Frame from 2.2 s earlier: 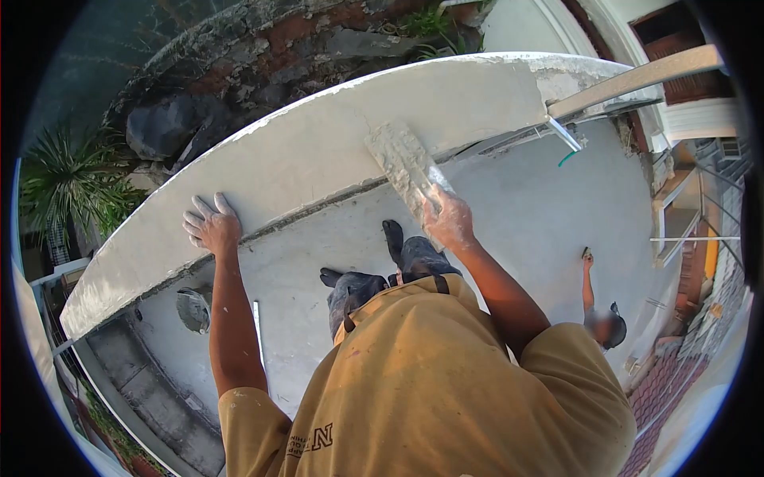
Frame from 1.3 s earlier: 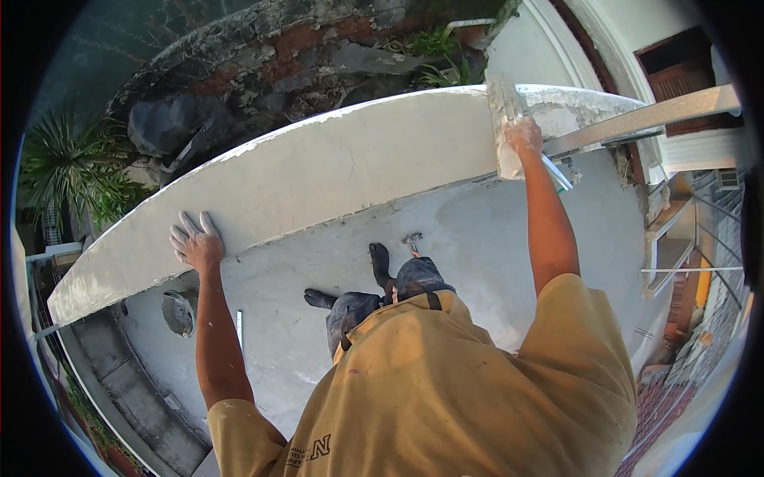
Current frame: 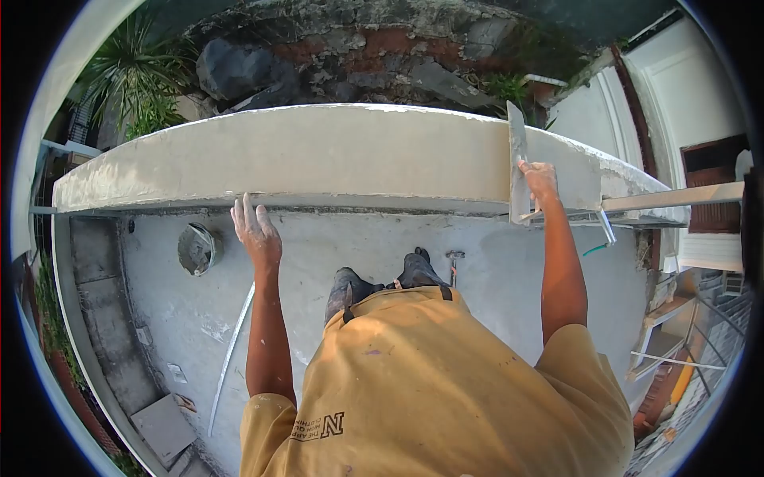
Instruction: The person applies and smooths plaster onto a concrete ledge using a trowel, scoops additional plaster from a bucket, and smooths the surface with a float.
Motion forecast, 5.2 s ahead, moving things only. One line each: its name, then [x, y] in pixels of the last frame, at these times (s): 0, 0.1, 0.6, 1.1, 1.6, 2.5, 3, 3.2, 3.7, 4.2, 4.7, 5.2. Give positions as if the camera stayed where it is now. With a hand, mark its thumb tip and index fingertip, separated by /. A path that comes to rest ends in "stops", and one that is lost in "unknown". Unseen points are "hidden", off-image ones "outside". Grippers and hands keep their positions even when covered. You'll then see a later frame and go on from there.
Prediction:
rectangular steel finishing trowel: [518, 165] [501, 163] [453, 160] [321, 151] [166, 290] [232, 332] [222, 323] [200, 311] [178, 285] [176, 303] [165, 298] [385, 218]
left hand: [260, 211]/[245, 196] [252, 236]/[238, 224] [302, 300]/[299, 294] [248, 343]/[253, 338] [188, 319]/[195, 304] [234, 346]/[235, 336] [223, 337]/[226, 329] [203, 322]/[202, 312] [180, 293]/[180, 284] [177, 322]/[181, 314] [165, 313]/[173, 308] [221, 288]/[242, 286]
right hand: [518, 162]/[520, 177] [497, 157]/[504, 174] [456, 155]/[466, 171] [319, 146]/[336, 158] [170, 294]/[171, 292] [193, 272]/[200, 272] [211, 256]/[211, 252] [205, 254]/[207, 252] [202, 269]/[191, 262] [206, 259]/[195, 252] [168, 309]/[165, 309] [398, 227]/[376, 217]

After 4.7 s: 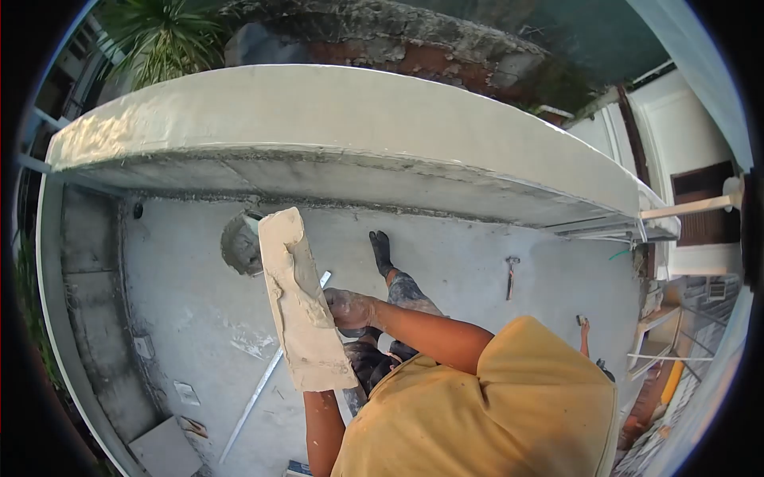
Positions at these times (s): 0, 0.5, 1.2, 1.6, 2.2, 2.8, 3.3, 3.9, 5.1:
rectangular steel finishing trowel: [301, 301] [602, 205] [608, 191] [631, 192] [598, 171] [640, 196] [638, 194] [633, 177] [582, 173]
left hand: [293, 325]/[318, 314] [450, 272]/[449, 272] [594, 206]/[583, 206] [592, 195]/[581, 196] [562, 208]/[550, 208] [576, 218]/[565, 219] [568, 230]/[554, 233] [561, 228]/[547, 230] [534, 228]/[524, 228]
right hand: [315, 316]/[301, 317] [608, 211]/[597, 204] [615, 199]/[614, 195] [634, 190]/[631, 198] [603, 172]/[598, 174] [641, 193]/[638, 198] [641, 190]/[638, 195] [638, 183]/[635, 176] [586, 170]/[582, 171]

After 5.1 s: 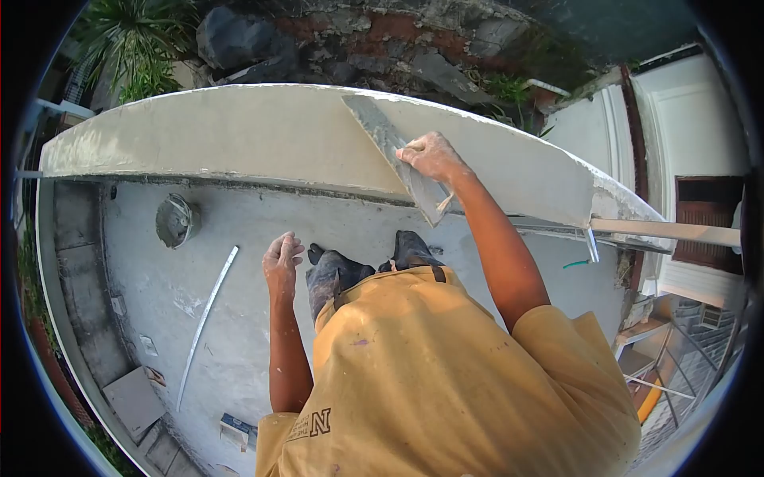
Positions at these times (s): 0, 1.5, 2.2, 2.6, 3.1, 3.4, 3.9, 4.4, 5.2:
rectangular steel finishing trowel: [396, 159] [302, 162] [344, 140] [190, 183] [339, 153] [350, 118] [198, 162] [232, 146] [167, 172]
left hand: [289, 236]/[292, 234] [226, 218]/[232, 209] [189, 199]/[196, 194] [152, 192]/[159, 185] [171, 198]/[178, 192] [155, 180]/[164, 176] [144, 181]/[157, 178] [129, 176]/[140, 172] [177, 278]/[183, 278]
right hand: [400, 154]/[406, 154] [310, 160]/[323, 152] [347, 133]/[353, 155] [191, 181]/[206, 173] [347, 153]/[356, 142] [348, 113]/[357, 120] [196, 162]/[211, 149] [228, 139]/[236, 155] [164, 175]/[178, 167]

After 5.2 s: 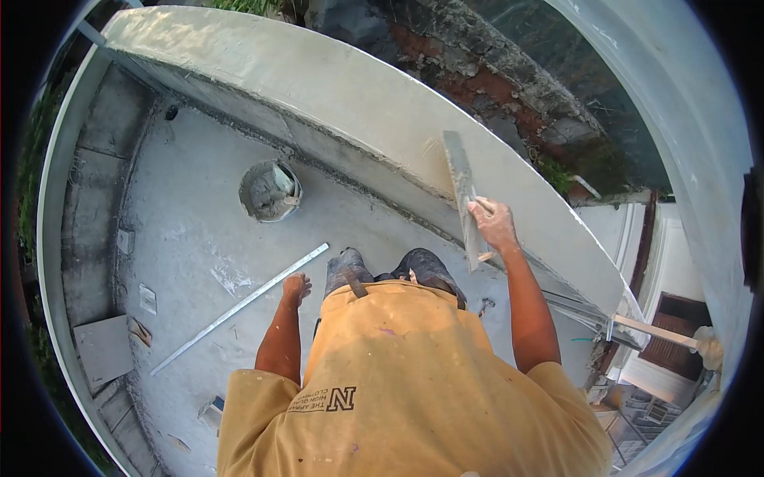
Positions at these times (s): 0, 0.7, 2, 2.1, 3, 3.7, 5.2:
rectangular steel finishing trowel: [463, 199] [404, 106] [347, 61] [331, 49] [554, 218] [599, 282] [390, 241]
left hand: [303, 273]/[307, 274] [287, 262]/[290, 259] [333, 327]/[337, 327] [327, 316]/[330, 316] [301, 347]/[301, 345] [386, 319]/[380, 314] [376, 443]/[386, 425]
right hand: [472, 206]/[476, 202] [412, 108]/[417, 101] [349, 56]/[355, 55] [325, 35]/[335, 34] [552, 210]/[551, 222] [600, 278]/[603, 283] [402, 242]/[398, 231]

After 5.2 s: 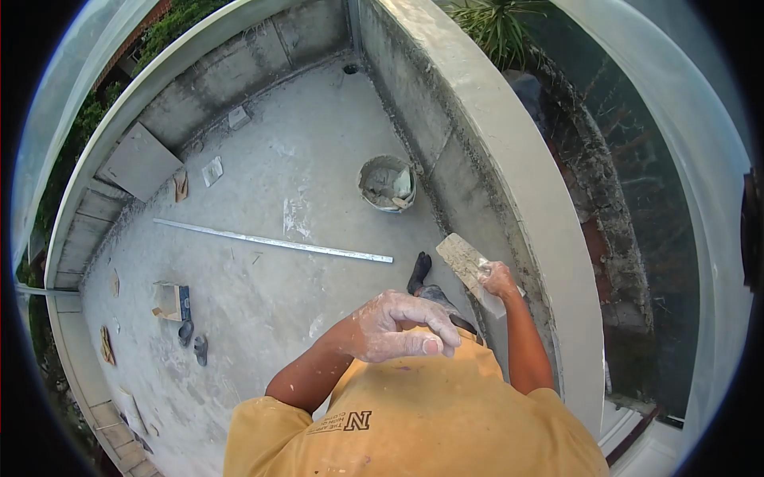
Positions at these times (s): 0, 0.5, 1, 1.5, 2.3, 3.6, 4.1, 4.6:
rectangular steel finishing trowel: [472, 273] [440, 228] [421, 201] [398, 160] [404, 169] [391, 176] [396, 175] [405, 178]
green plastic scraper float: [403, 182] [403, 182] [403, 182] [403, 182] [403, 182] [356, 205] [362, 200] [364, 200]
left hand: [441, 348]/[453, 343] [415, 62]/[458, 72] [197, 67]/[223, 42] [328, 219]/[327, 227] [341, 259]/[336, 257] [348, 168]/[351, 176] [354, 164]/[353, 170] [358, 164]/[357, 172]
right hand: [482, 278]/[482, 269] [446, 229]/[448, 226] [424, 200]/[426, 196] [401, 164]/[400, 163] [408, 186]/[413, 189] [388, 181]/[396, 183] [394, 180]/[400, 183] [401, 178]/[408, 182]

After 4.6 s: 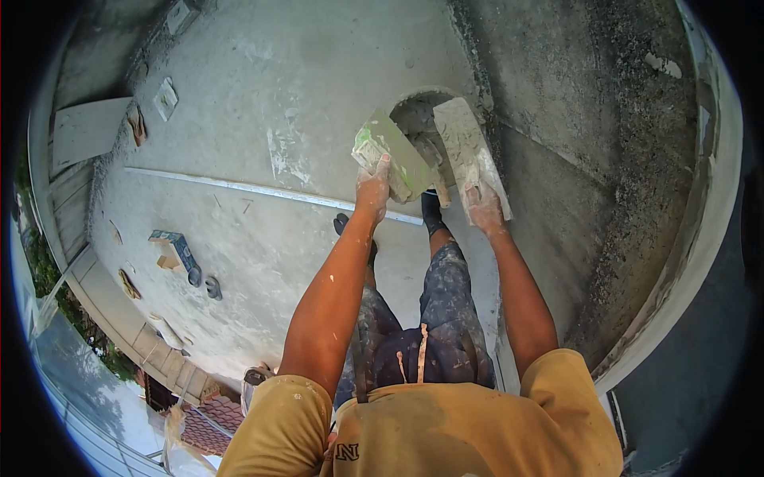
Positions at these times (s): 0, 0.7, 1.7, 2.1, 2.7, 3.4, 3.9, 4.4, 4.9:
rectangular steel finishing trowel: [470, 159] [451, 205] [472, 207] [461, 209] [454, 195] [489, 152] [467, 197] [463, 146] [499, 359]
green plastic scraper float: [392, 156] [422, 166] [418, 155] [393, 156] [391, 164] [403, 157] [406, 186] [357, 213] [363, 280]
left hand: [388, 157]/[384, 158] [425, 196]/[408, 173] [426, 180]/[418, 164] [399, 157]/[397, 153] [394, 178]/[391, 178] [402, 185]/[393, 169] [377, 184]/[396, 178] [362, 254]/[354, 236] [353, 404]/[370, 377]
right hand: [467, 184]/[475, 183] [476, 198]/[467, 212] [454, 245]/[460, 237] [451, 247]/[459, 244] [435, 222]/[444, 222] [485, 192]/[492, 189] [475, 235]/[478, 227] [469, 178]/[477, 164] [363, 412]/[377, 379]

